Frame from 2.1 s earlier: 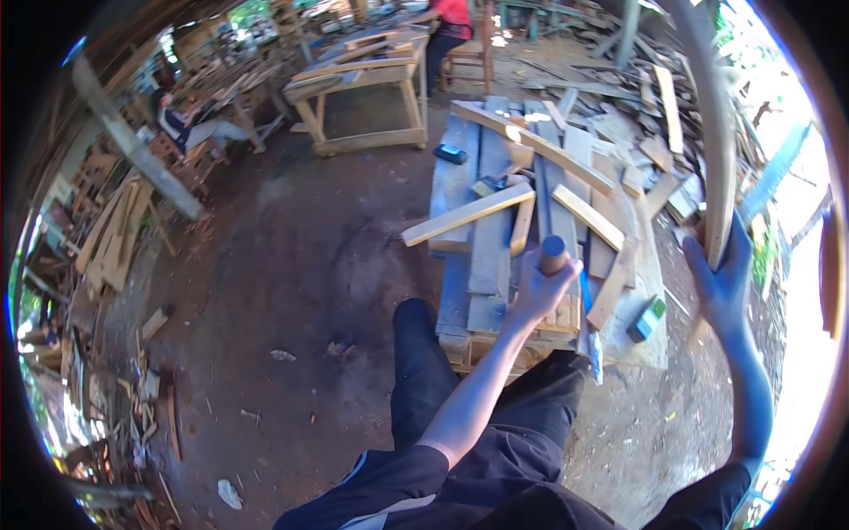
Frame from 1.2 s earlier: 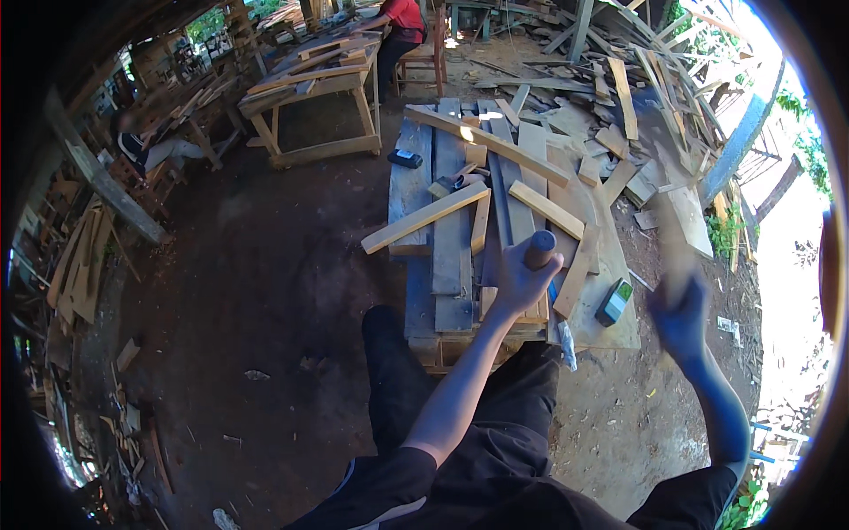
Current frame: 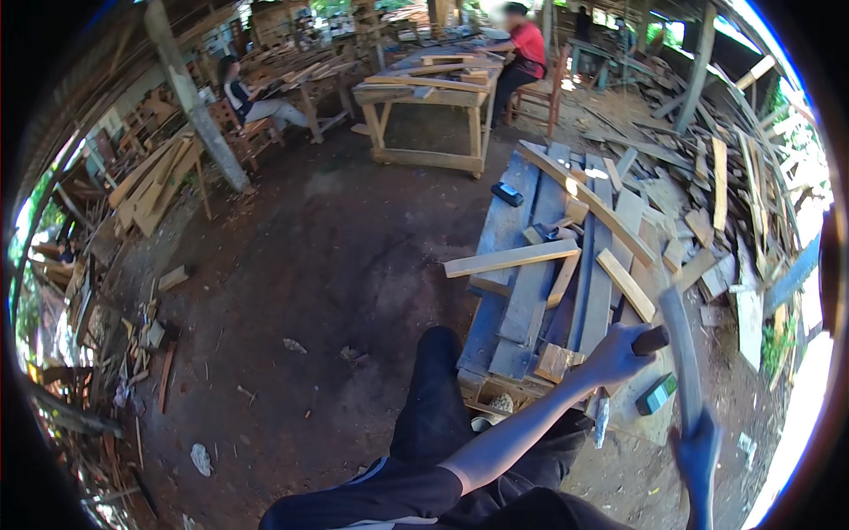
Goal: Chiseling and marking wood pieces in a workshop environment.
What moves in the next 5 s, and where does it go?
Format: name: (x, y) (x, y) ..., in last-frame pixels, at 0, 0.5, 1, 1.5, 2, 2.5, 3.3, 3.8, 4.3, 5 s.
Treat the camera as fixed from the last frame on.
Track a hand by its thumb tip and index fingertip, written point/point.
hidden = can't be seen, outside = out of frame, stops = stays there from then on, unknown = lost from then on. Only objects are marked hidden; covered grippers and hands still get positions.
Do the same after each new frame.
wooden-handled chisel: (626, 350) (636, 349) (620, 341) (608, 337) (619, 336) (611, 344) (614, 346) (624, 337) (619, 322) (632, 352)
long thick wooden stick: (687, 378) (716, 383) (700, 378) (664, 282) (668, 280) (662, 282) (677, 299) (657, 316) (718, 332) (753, 394)
left hand: (654, 351)/(648, 343) (660, 358)/(656, 348) (648, 344)/(641, 341) (623, 349)/(625, 325) (652, 428)/(646, 410) (600, 420)/(632, 465) (529, 526)/(614, 519) (650, 341)/(632, 295) (640, 327)/(627, 323) (666, 352)/(648, 341)
right hand: (676, 436)/(696, 424) (686, 425)/(705, 414) (661, 390)/(672, 385) (626, 324)/(651, 322) (629, 320)/(645, 319) (620, 330)/(641, 329) (628, 328)/(646, 327) (613, 346)/(629, 332) (679, 359)/(695, 356) (728, 407)/(739, 401)

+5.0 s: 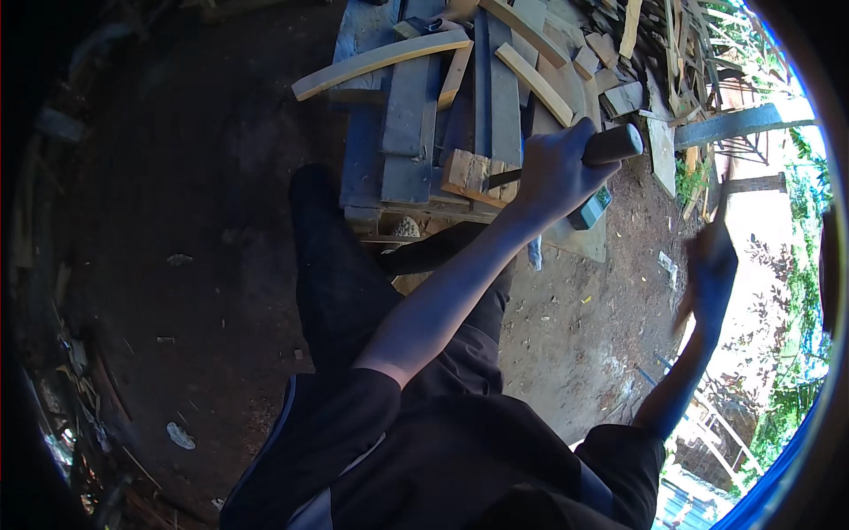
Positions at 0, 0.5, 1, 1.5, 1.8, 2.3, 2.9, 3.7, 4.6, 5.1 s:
wooden-handled chisel: (570, 156) (582, 171) (572, 174) (575, 187) (578, 206) (563, 164) (547, 141) (488, 120) (514, 127) (508, 132)
long thick wooden stick: (716, 232) (750, 290) (632, 237) (652, 280) (629, 286) (569, 218) (522, 166) (520, 180) (521, 185) (526, 188)
left hand: (615, 160)/(592, 145) (623, 176)/(604, 166) (615, 183)/(599, 168) (614, 198)/(601, 185) (614, 221)/(609, 207) (610, 162)/(579, 163) (630, 131)/(578, 135) (515, 80)/(500, 123) (554, 113)/(530, 127) (545, 109)/(522, 126)
right hand: (689, 238)/(700, 234) (741, 274)/(738, 279) (618, 264)/(629, 264) (625, 276)/(630, 283) (622, 271)/(617, 280) (550, 216)/(546, 218) (503, 177)/(532, 178) (499, 181)/(517, 191) stops

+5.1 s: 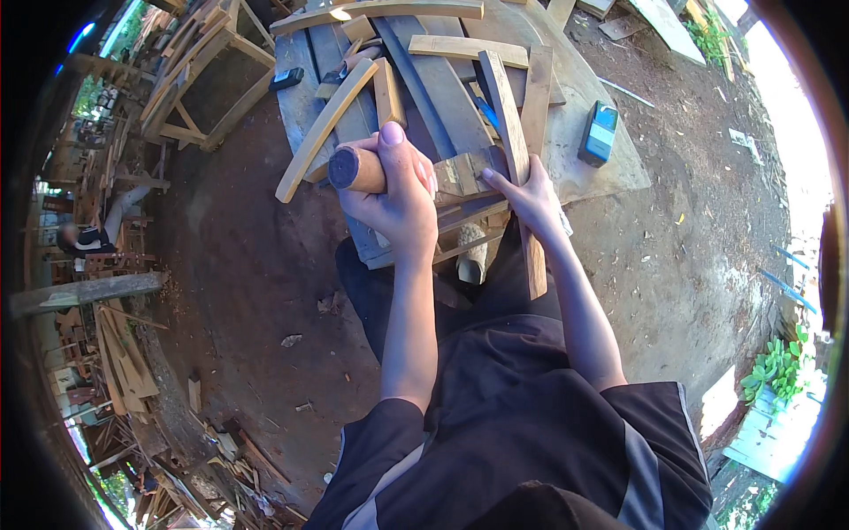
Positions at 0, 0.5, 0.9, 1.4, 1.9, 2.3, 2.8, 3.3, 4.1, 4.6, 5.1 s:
wooden-handled chisel: (378, 172) (378, 176) (384, 182) (385, 172) (411, 148) (508, 141) (507, 149) (534, 144) (546, 160) (539, 170) (538, 186)
long thick wooden stick: (517, 159) (517, 161) (515, 160) (517, 160) (669, 91) (671, 84) (650, 157) (771, 207) (743, 208) (664, 200) (600, 176)
left hand: (392, 126)/(395, 151) (393, 128)/(396, 152) (398, 132)/(400, 157) (409, 124)/(409, 148) (448, 99)/(441, 115) (563, 116)/(533, 114) (579, 119)/(549, 117) (598, 118)/(562, 114) (617, 152)/(598, 136) (608, 175)/(592, 157) (614, 189)/(600, 171)
right hand: (486, 173)/(517, 170) (485, 175)/(517, 171) (485, 173)/(516, 170) (487, 173)/(520, 173) (655, 110)/(647, 56) (726, 154)/(729, 106) (698, 196)/(704, 178) (713, 190)/(718, 190) (713, 215)/(717, 216) (659, 226)/(669, 222) (595, 187)/(603, 173)

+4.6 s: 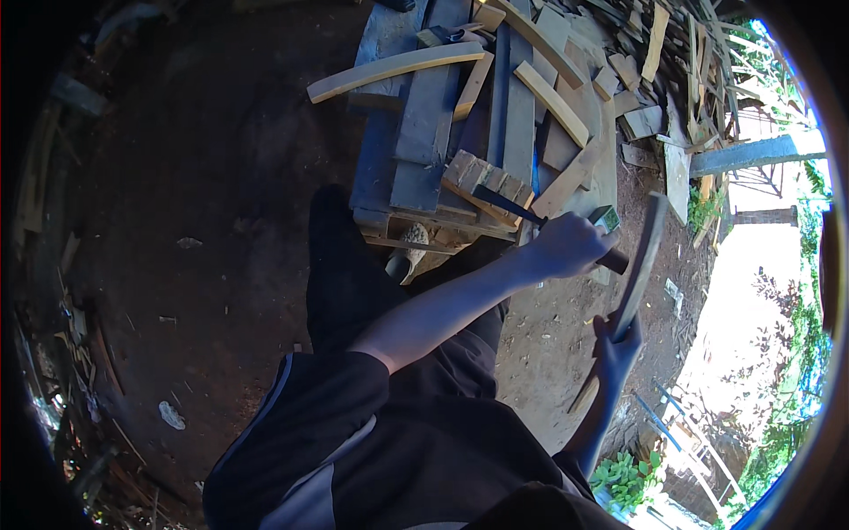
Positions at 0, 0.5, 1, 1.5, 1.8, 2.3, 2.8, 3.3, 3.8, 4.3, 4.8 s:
wooden-handled chisel: (560, 228) (563, 240) (558, 211) (572, 223) (583, 219) (594, 222) (530, 216) (450, 152) (416, 57) (431, 70) (431, 70)
long thick wooden stick: (630, 302) (588, 258) (553, 204) (554, 178) (548, 183) (679, 282) (598, 276) (532, 191) (485, 82) (496, 84) (496, 84)
left hand: (601, 263)/(600, 244) (609, 275)/(611, 258) (620, 217)/(601, 212) (616, 217)/(592, 215) (624, 226)/(607, 212) (639, 237)/(632, 212) (562, 258)/(578, 240) (424, 196)/(436, 192) (417, 83)/(428, 63) (488, 171)/(488, 123) (491, 209)/(511, 154)
right hand: (614, 318)/(621, 319) (578, 264)/(585, 257) (538, 198)/(549, 190) (560, 198)/(573, 190) (550, 184)/(565, 177) (669, 270)/(662, 269) (592, 259)/(598, 254) (530, 163)/(539, 158) (454, 72)/(484, 77) (535, 191)/(550, 181) (528, 241)/(541, 240)

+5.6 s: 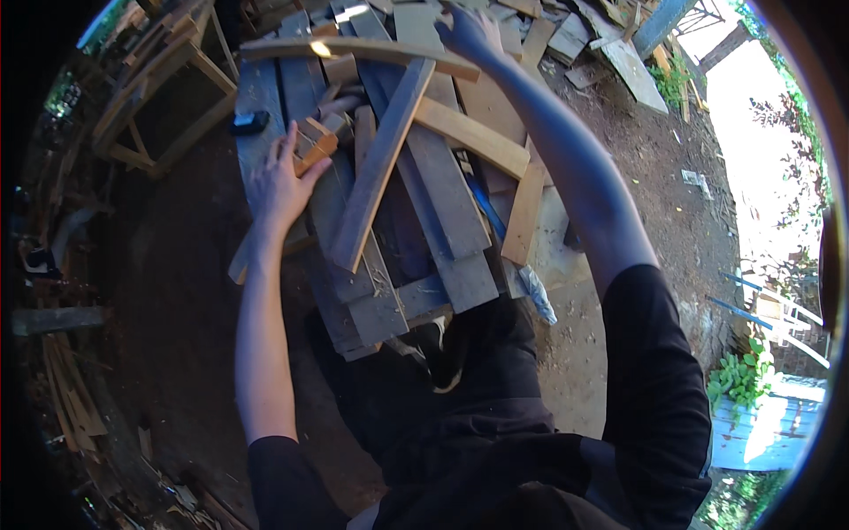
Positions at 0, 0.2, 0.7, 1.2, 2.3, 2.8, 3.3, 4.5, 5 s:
long thick wooden stick: (383, 159) (383, 159) (383, 159) (383, 159) (383, 159) (383, 159) (384, 161) (426, 221) (446, 311)
notched wooden block: (305, 148) (293, 156) (304, 162) (324, 159) (310, 162) (290, 148) (287, 174) stops
thin flat wooden slat: hidden hidden hidden hidden hidden (361, 160) (508, 237) (469, 290) (467, 266)
left hand: (325, 161)/(292, 122) (310, 166)/(281, 128) (321, 181)/(292, 133) (328, 186)/(296, 135) (326, 182)/(295, 133) (304, 171)/(277, 133) (376, 273)/(359, 249) (366, 246)/(373, 213) (421, 267)/(414, 236)
right hand: (437, 24)/(448, 12) (398, 26)/(406, 13) (377, 27)/(395, 6) (413, 18)/(425, 11) unknown

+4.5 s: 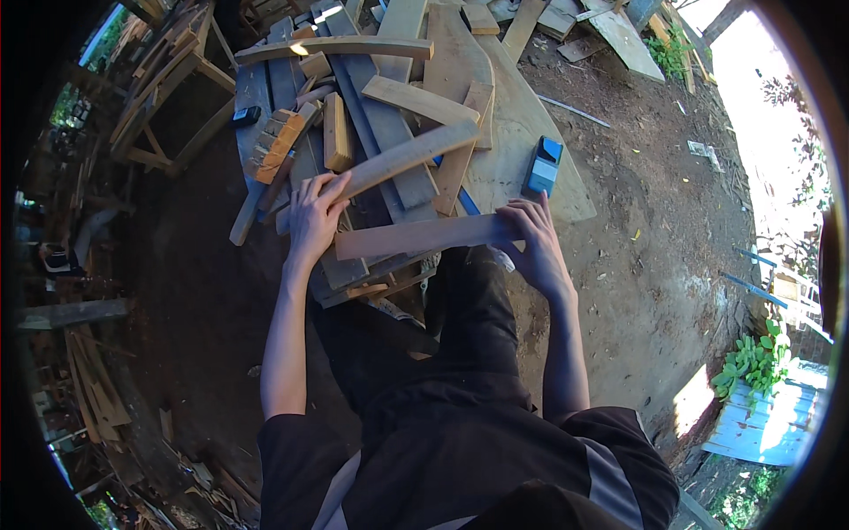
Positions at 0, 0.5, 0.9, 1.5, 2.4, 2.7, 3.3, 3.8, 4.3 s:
long thick wooden stick: (378, 168) (364, 222) (346, 244) stops
thin flat wooden slat: (431, 235) (427, 211) (418, 190) (429, 187) (426, 187) (429, 186) (435, 182) (442, 174) (404, 193)
blue saw blade with wrapped handle: (478, 219) (478, 219) (478, 219) (476, 214) (526, 201) (513, 192) (580, 157) (562, 151) (551, 105)
small green and blue box: (541, 168) (541, 168) (541, 168) (541, 168) (541, 168) (541, 168) (541, 168) (530, 169) (519, 141)
left hand: (345, 202)/(348, 172) (383, 212)/(378, 187) (442, 205)/(442, 171) (457, 197)/(447, 157) (480, 200)/(479, 164) (481, 196)/(464, 155) (481, 199)/(463, 164) (489, 189)/(471, 155) (446, 203)/(430, 169)
right hand: (501, 242)/(502, 211) (483, 213)/(478, 182) (486, 199)/(486, 164) (493, 240)/(507, 227) (543, 239)/(547, 239) (525, 223)/(531, 226) (539, 179)/(569, 186) (522, 182)/(561, 182) (519, 132)/(547, 129)

